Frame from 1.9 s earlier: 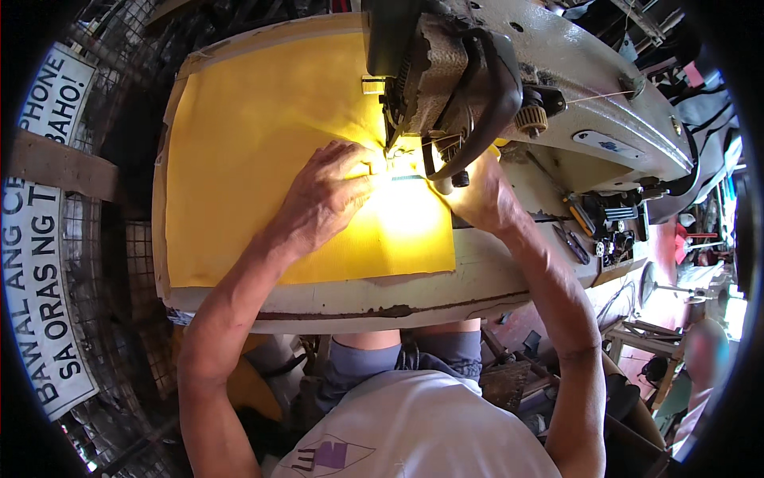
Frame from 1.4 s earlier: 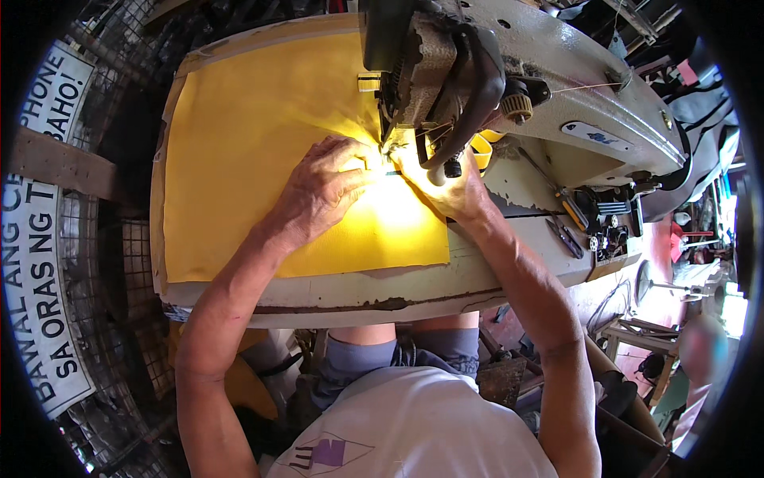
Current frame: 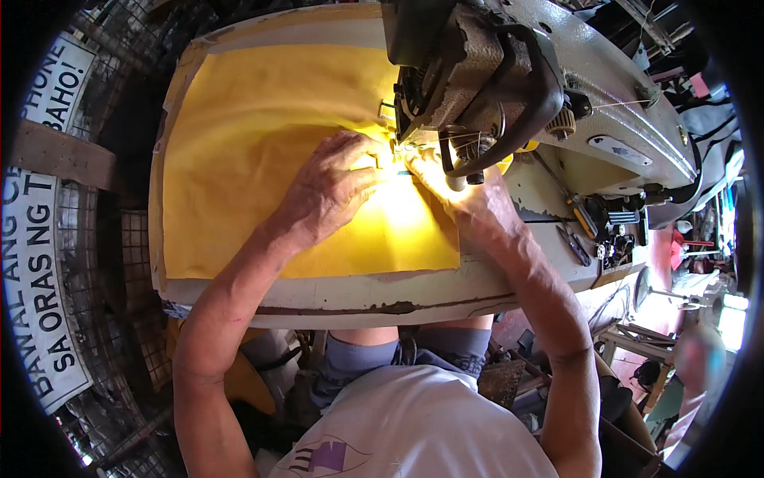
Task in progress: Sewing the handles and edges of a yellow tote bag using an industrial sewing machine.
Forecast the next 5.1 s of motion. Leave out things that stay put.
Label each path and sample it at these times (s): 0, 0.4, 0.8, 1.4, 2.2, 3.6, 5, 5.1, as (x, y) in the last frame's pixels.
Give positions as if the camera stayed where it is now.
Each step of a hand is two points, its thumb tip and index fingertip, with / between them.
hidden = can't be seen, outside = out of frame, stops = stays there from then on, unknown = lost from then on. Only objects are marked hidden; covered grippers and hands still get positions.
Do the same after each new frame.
yellow tote bag: (298, 167) (304, 163) (307, 162) (313, 163) (311, 160) (307, 162) (307, 145) (308, 147)
left hand: (377, 191)/(387, 176) (376, 190)/(385, 178) (377, 189)/(383, 177) (376, 192)/(386, 178) (374, 185)/(379, 171) (374, 187)/(379, 175) (370, 166)/(382, 150) (370, 166)/(382, 150)
right hand: (432, 181)/(421, 164) (440, 181)/(435, 147) (437, 182)/(437, 156) (451, 181)/(456, 176) (603, 225)/(624, 208) (543, 237)/(549, 218) (690, 116)/(689, 107) (689, 124)/(686, 117)

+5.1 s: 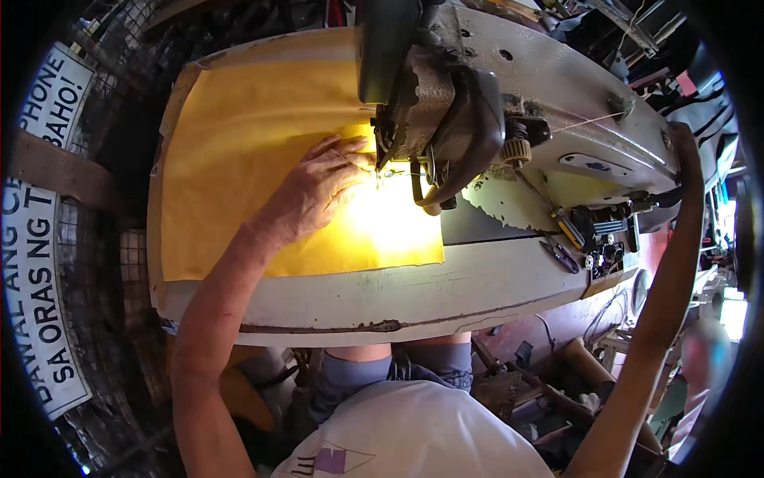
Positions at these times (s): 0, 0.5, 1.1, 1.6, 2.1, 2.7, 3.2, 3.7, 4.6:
yellow tote bag: (296, 173) (298, 173) (311, 260) (340, 265) (338, 260) stops
sewing machine handwheel: (678, 161) (683, 171) (682, 184) stops
left hand: (355, 190)/(366, 175) (354, 189)/(367, 172) (358, 226)/(358, 187) (338, 215)/(342, 163) (343, 200)/(359, 187) (343, 194)/(357, 179) (343, 194)/(357, 180) (342, 197)/(347, 193) (372, 238)/(372, 198)
right hand: (676, 124)/(673, 118) (684, 168)/(688, 145) (684, 191)/(690, 185) (396, 223)/(390, 196) (396, 222)/(393, 195) (395, 223)/(393, 199) (396, 223)/(394, 199) (396, 222)/(393, 197) (398, 229)/(394, 202)

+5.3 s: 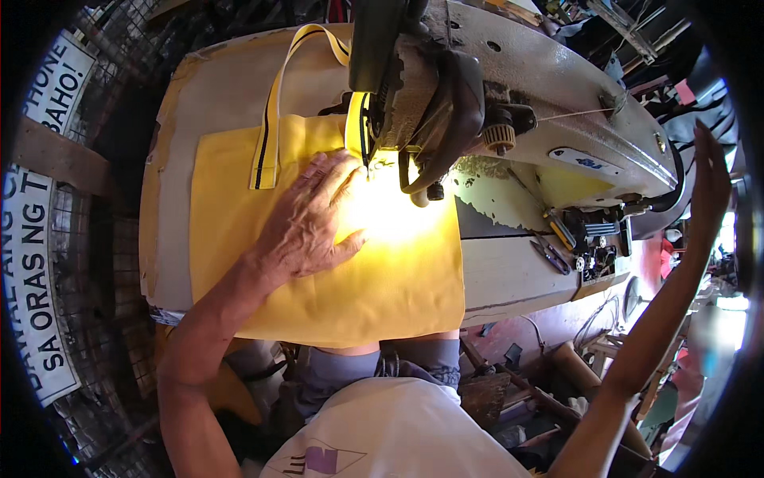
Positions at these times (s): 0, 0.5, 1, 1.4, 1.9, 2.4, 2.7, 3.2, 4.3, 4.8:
yellow tote bag: (328, 233) (328, 233) (327, 233) (327, 237) (328, 244) (353, 255) (437, 248) (431, 235) (442, 230) (441, 230)
sewing machine handwheel: (677, 173) (675, 169) (679, 173) (671, 172) (674, 186) (674, 186) (674, 186) (674, 186) (669, 152) (667, 157)
left hand: (364, 232)/(361, 171) (362, 230)/(356, 164) (363, 228)/(356, 161) (362, 226)/(357, 161) (363, 222)/(357, 159) (382, 220)/(354, 165) (407, 225)/(367, 189) (401, 245)/(367, 197) (409, 246)/(376, 183) (410, 241)/(375, 177)
right hand: (696, 141)/(693, 124) (670, 145)/(668, 128) (690, 159)/(690, 146) (671, 157)/(672, 134) (597, 264)/(598, 257) (444, 344)/(456, 312) (560, 200)/(562, 170) (546, 186)/(543, 154) (661, 101)/(663, 102) (657, 106)/(656, 114)

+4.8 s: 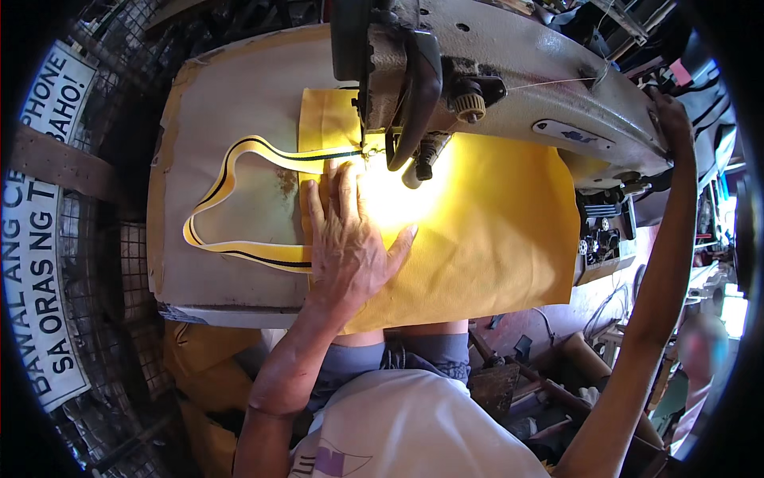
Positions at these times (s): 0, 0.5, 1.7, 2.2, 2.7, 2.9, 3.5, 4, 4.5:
yellow tote bag: (438, 215) (437, 214) (440, 221) (437, 224) (393, 171) (375, 150) (364, 154) (369, 141) (367, 135)
sewing machine handwheel: (666, 137) (669, 140) (672, 160) stops
left hand: (409, 228)/(371, 166) (408, 228)/(365, 168) (333, 155)/(325, 108) (358, 101)/(360, 83) (287, 150)/(280, 140) (283, 189)/(274, 167) (373, 224)/(363, 174) (365, 214)/(360, 163) (366, 210)/(357, 150)
right hand: (652, 86)/(652, 95) (655, 101)/(653, 89) (617, 267)/(623, 261) (526, 295)/(536, 286) (475, 150)/(463, 131) (466, 155)/(460, 136) (398, 210)/(385, 183) (408, 212)/(408, 186) (678, 107)/(674, 95)

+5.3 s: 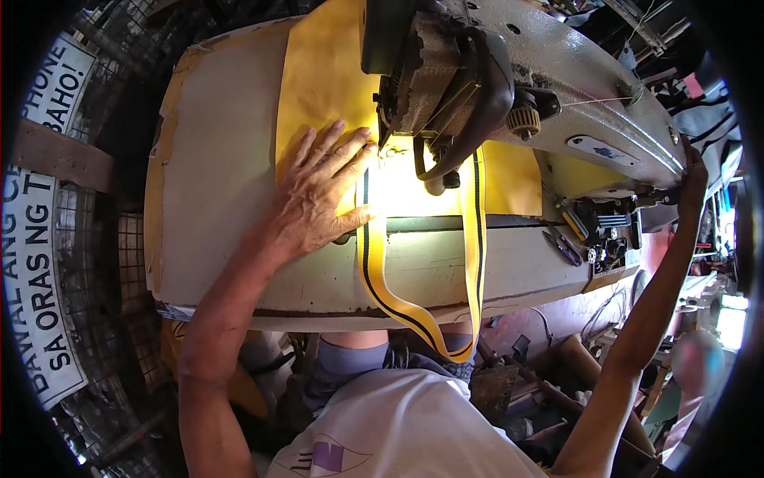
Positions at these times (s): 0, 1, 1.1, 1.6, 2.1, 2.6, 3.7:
yellow tote bag: (376, 137) (338, 136) (298, 145) (293, 166) (292, 159) (294, 148) (296, 145)
left hand: (375, 211)/(368, 147) (324, 143)/(302, 102) (316, 190)/(280, 148) (373, 219)/(369, 177) (381, 234)/(369, 179) (375, 223)/(366, 164) (373, 222)/(366, 164)
right hand: (687, 148)/(681, 137) (506, 295)/(495, 264) (550, 224)/(542, 189) (408, 222)/(403, 194) (412, 221)/(404, 192) (506, 226)/(512, 198) (586, 240)/(602, 221)

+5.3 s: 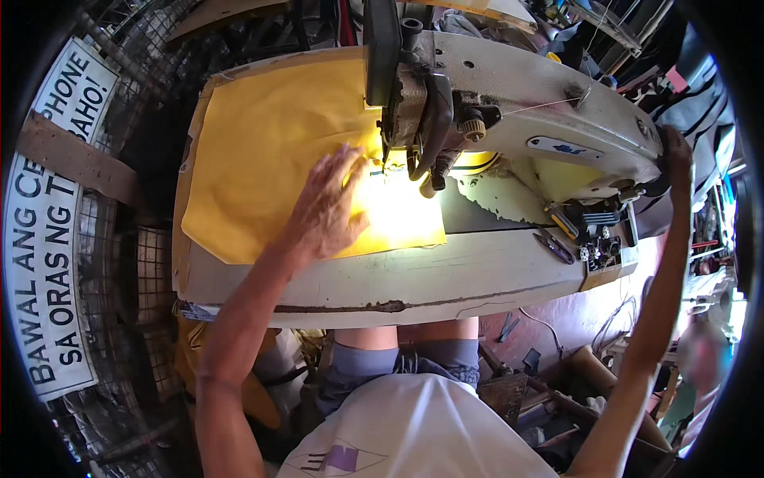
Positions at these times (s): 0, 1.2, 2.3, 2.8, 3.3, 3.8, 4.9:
yellow tote bag: (304, 165) (259, 240) (259, 255) (264, 252) (255, 241) (228, 238) (183, 216)
dark thread snips: (555, 246) (555, 246) (353, 238) (332, 234) (414, 238) (424, 254) (284, 222)
left hand: (365, 205)/(368, 161) (307, 213)/(306, 191) (343, 214)/(344, 209) (290, 222)/(294, 212) (266, 182)/(264, 165) (299, 217)/(289, 210) (156, 248)/(173, 221)
right hand: (675, 149)/(673, 139) (590, 234)/(603, 220) (351, 238)/(364, 239) (326, 240)/(341, 222) (404, 237)/(419, 226) (411, 255)/(418, 236) (279, 231)/(291, 208)

